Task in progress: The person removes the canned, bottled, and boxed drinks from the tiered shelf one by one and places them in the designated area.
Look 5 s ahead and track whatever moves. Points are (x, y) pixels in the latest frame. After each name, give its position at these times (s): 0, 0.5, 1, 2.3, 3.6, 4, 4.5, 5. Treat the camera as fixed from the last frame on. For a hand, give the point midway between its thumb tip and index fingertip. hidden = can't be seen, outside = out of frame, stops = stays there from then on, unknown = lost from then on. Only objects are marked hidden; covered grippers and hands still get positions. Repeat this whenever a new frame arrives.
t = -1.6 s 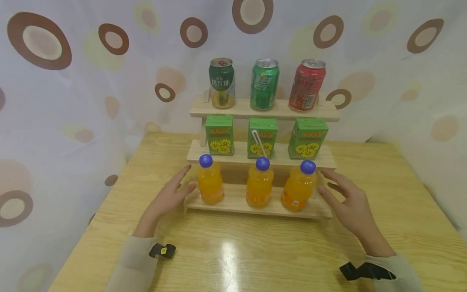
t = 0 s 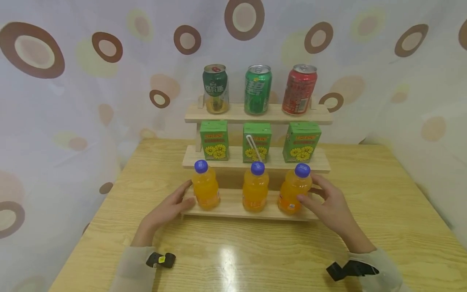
right hand: (302, 183) (307, 183) (309, 184) (322, 167) (330, 138) (332, 131) (330, 125) (327, 118)

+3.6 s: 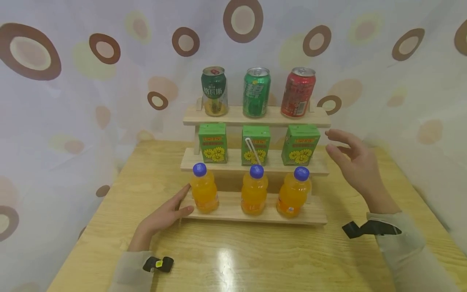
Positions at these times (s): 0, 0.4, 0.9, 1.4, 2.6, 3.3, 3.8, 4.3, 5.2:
right hand: (329, 141) (330, 133) (329, 127) (326, 121) (318, 105) (313, 97) (308, 95) (305, 93) (301, 95)

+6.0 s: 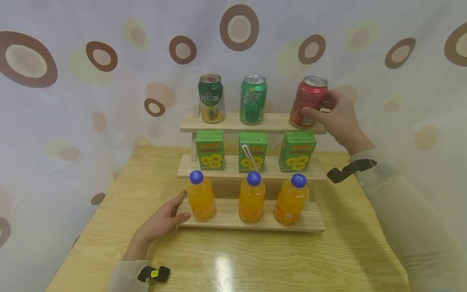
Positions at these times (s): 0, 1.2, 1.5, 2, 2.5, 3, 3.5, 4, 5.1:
red cola can: (309, 102) (341, 104) (348, 107) (358, 118) (356, 132) (344, 146) (336, 155) (333, 159) (328, 160)
right hand: (310, 102) (342, 106) (348, 108) (356, 118) (356, 132) (346, 147) (335, 155) (332, 160) (329, 160)

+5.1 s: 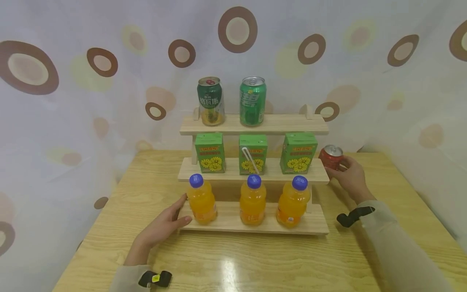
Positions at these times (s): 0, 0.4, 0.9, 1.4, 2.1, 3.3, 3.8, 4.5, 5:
right hand: (332, 161) (330, 160) (342, 155) (347, 143) (338, 126) (297, 110) (288, 105) (272, 103) (262, 102)

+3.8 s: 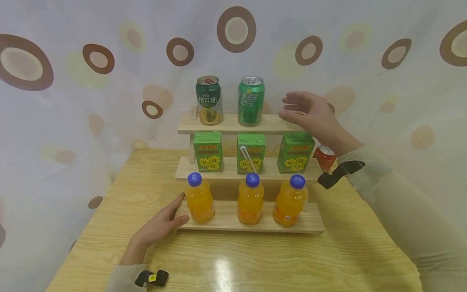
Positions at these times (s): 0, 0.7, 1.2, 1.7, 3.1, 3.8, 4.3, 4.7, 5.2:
green Sprite can: (251, 101) (251, 101) (251, 102) (251, 102) (292, 98) (323, 99) (343, 103) (356, 111) (361, 126)
right hand: (286, 105) (270, 103) (260, 102) (256, 103) (293, 99) (322, 101) (341, 105) (355, 110) (362, 125)

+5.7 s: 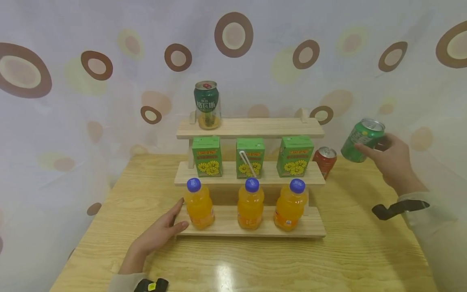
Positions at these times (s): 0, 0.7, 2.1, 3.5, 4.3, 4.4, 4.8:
green Sprite can: (363, 140) (354, 155) (344, 165) (335, 173) stops
right hand: (362, 139) (355, 153) (349, 162) (331, 123) (292, 111) (289, 110) (280, 105)

